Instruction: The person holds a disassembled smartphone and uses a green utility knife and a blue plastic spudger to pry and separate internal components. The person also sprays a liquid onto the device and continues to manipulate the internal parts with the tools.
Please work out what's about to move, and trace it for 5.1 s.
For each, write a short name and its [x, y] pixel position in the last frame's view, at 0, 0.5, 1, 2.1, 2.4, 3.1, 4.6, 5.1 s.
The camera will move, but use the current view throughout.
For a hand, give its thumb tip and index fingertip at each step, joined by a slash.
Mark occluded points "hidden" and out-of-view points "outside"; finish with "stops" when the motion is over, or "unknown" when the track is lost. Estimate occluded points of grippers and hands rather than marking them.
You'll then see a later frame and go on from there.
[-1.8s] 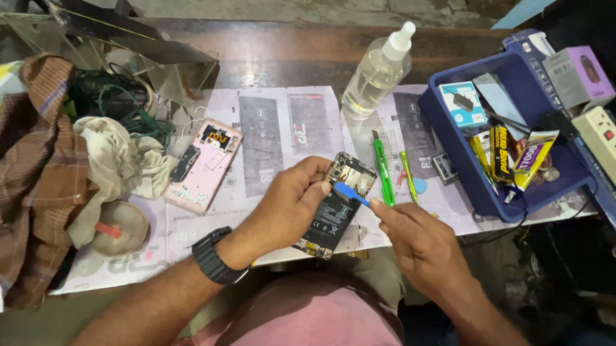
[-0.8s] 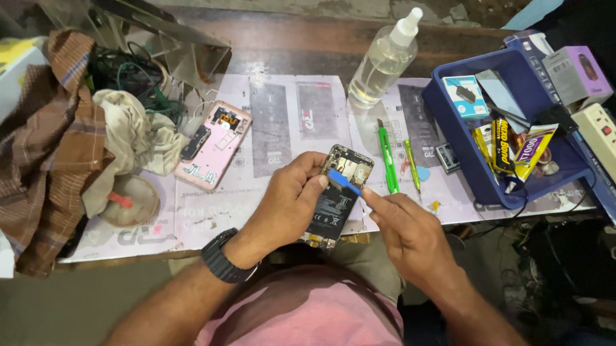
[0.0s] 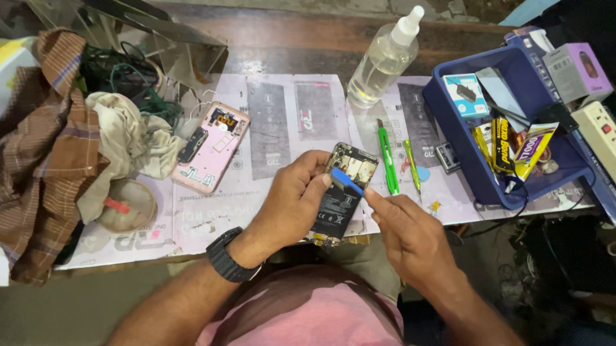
right hand: [382, 220]/[369, 193] [374, 218]/[366, 189] [376, 222]/[365, 193] [370, 218]/[362, 188] [373, 218]/[364, 189] [372, 221]/[362, 192] [370, 216]/[361, 189] [369, 216]/[360, 187]

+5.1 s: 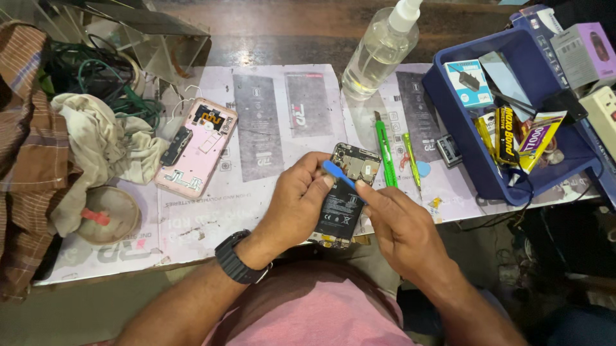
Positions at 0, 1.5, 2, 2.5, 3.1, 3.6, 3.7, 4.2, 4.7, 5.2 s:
disassembled smartphone with black battery: [343, 195] [339, 193] [340, 195] [340, 202] [336, 195] [329, 193] [322, 194] [311, 195] [308, 194] [305, 196]
blue plastic toothbrush: [362, 192] [358, 189] [365, 193] [394, 197] [394, 201] [381, 192] [387, 191] [393, 199] [386, 204] [377, 205]
left hand: [327, 178]/[340, 168] [324, 174]/[336, 165] [326, 177]/[337, 168] [330, 181]/[343, 167] [338, 188]/[339, 164] [339, 188]/[332, 159] [334, 190]/[329, 162] [324, 191]/[326, 166] [314, 197]/[320, 177] [327, 208]/[328, 201]
right hand: [369, 214]/[360, 185] [366, 213]/[357, 185] [371, 215]/[362, 188] [400, 217]/[396, 190] [397, 217]/[393, 189] [381, 207]/[380, 180] [388, 207]/[388, 181] [392, 212]/[393, 188] [388, 218]/[387, 193] [384, 218]/[377, 197]

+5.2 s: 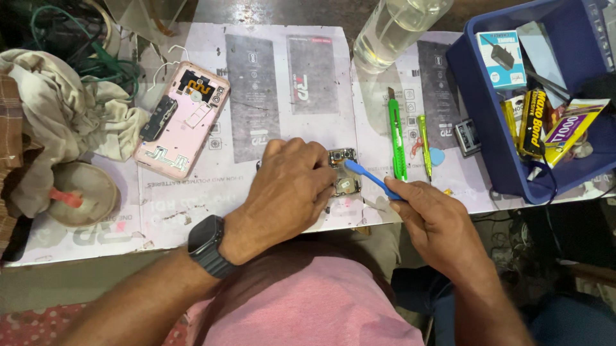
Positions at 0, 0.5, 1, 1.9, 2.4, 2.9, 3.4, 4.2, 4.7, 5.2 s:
blue plastic toothbrush: [389, 190] [387, 194] [383, 201] [381, 200] [379, 195] [387, 199] [386, 200] [378, 197] stops
right hand: [394, 205]/[389, 181] [395, 209]/[391, 187] [393, 217]/[384, 196] stops

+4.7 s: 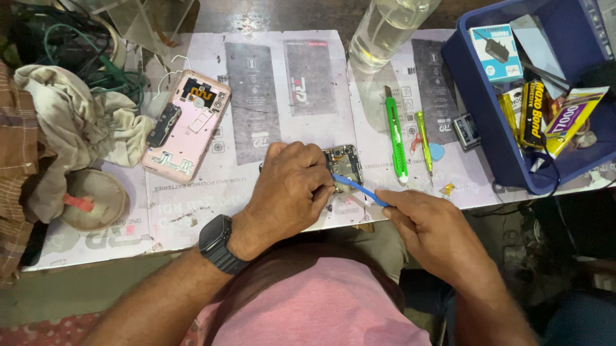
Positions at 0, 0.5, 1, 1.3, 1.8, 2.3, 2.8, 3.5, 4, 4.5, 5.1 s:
disassembled smartphone with black battery: [311, 173] [311, 174] [310, 179] [311, 179] [316, 172] [321, 171] [308, 155] [301, 149] [304, 153] stops
blue plastic toothbrush: [379, 200] [377, 200] [380, 185] [377, 185] [395, 154] [399, 129] [401, 120] [372, 152] [345, 147] stops
green utility knife: [397, 137] [397, 137] [397, 137] [397, 137] [397, 137] [397, 137] [397, 137] [397, 137] [395, 123] [370, 169] [369, 181]
left hand: [330, 188]/[325, 189] [329, 188]/[326, 190] [321, 209]/[325, 154] [323, 204]/[325, 153] [328, 197]/[312, 125] [338, 180]/[317, 127] [321, 151]/[316, 131] [313, 140]/[309, 113] [317, 143]/[315, 114] [315, 152]/[314, 114] [317, 152]/[311, 122]
right hand: [385, 213]/[376, 193] [385, 214]/[379, 194] [381, 197]/[382, 176] [368, 195]/[371, 170] [364, 174]/[369, 140] [366, 158]/[362, 137] [367, 141]/[369, 134] [359, 166]/[373, 162] [389, 135]/[404, 133] [375, 193]/[379, 160] [372, 198]/[370, 169]

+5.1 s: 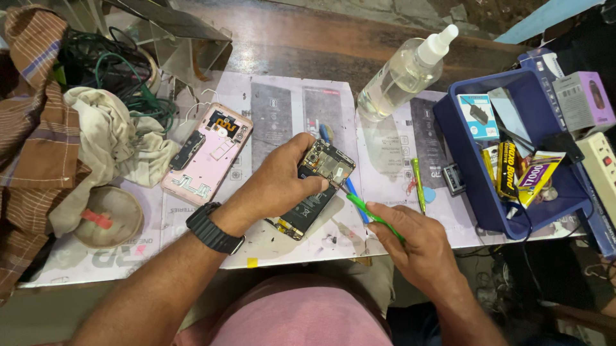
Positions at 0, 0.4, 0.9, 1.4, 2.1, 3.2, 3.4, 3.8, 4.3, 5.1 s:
disassembled smartphone with black battery: [311, 188] [310, 190] [310, 190] [310, 188] [311, 186] [312, 191] [318, 190] [323, 202] stops
blue plastic toothbrush: [348, 184] [348, 184] [348, 184] [348, 184] [372, 207] [375, 212] [377, 208] [384, 217] [383, 213] [386, 211]
green utility knife: [372, 213] [369, 215] [363, 211] [388, 178] stops
left hand: [324, 184]/[319, 157] [327, 181]/[321, 157] [326, 183]/[321, 157] [325, 184]/[321, 157] [325, 182]/[321, 154] [326, 184]/[321, 156] [332, 185]/[326, 154] [336, 190]/[329, 162] stops
right hand: [372, 229]/[372, 203] [370, 233]/[367, 206] [364, 232]/[360, 208] [383, 187]/[389, 169] [379, 225]/[377, 202] [386, 228]/[376, 204] [394, 229]/[383, 204] [403, 234]/[389, 210] [401, 234]/[391, 208] [402, 227]/[390, 205]

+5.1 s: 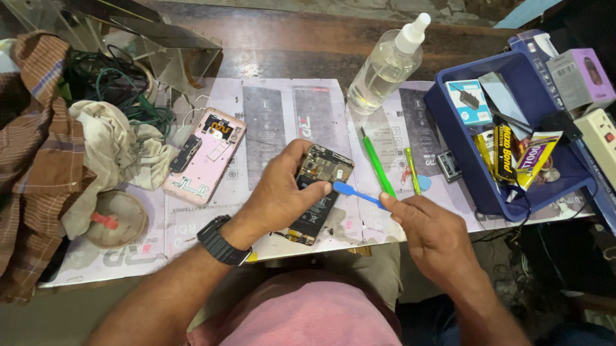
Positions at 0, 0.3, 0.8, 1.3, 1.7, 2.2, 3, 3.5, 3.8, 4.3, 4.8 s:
disassembled smartphone with black battery: [315, 194] [313, 192] [313, 193] [311, 191] [310, 191] [310, 189] [304, 186] [302, 183] [302, 181] [303, 182] [307, 183]
blue plastic toothbrush: [378, 202] [372, 205] [374, 205] [370, 205] [373, 204] [373, 204] [367, 193] [369, 195] [364, 195] [365, 193] [380, 200]
left hand: [328, 186]/[320, 160] [324, 184]/[318, 158] [324, 185]/[317, 158] [323, 184]/[315, 157] [324, 183]/[315, 157] [324, 182]/[316, 156] [317, 176]/[309, 149] stops
right hand: [396, 217]/[381, 195] [397, 222]/[379, 198] [395, 222]/[378, 199] [395, 223]/[377, 199] [394, 220]/[378, 198] [397, 222]/[379, 198] [381, 208]/[370, 184] [384, 212]/[371, 187] [383, 214]/[370, 189] [389, 211]/[372, 187] [398, 217]/[382, 195]

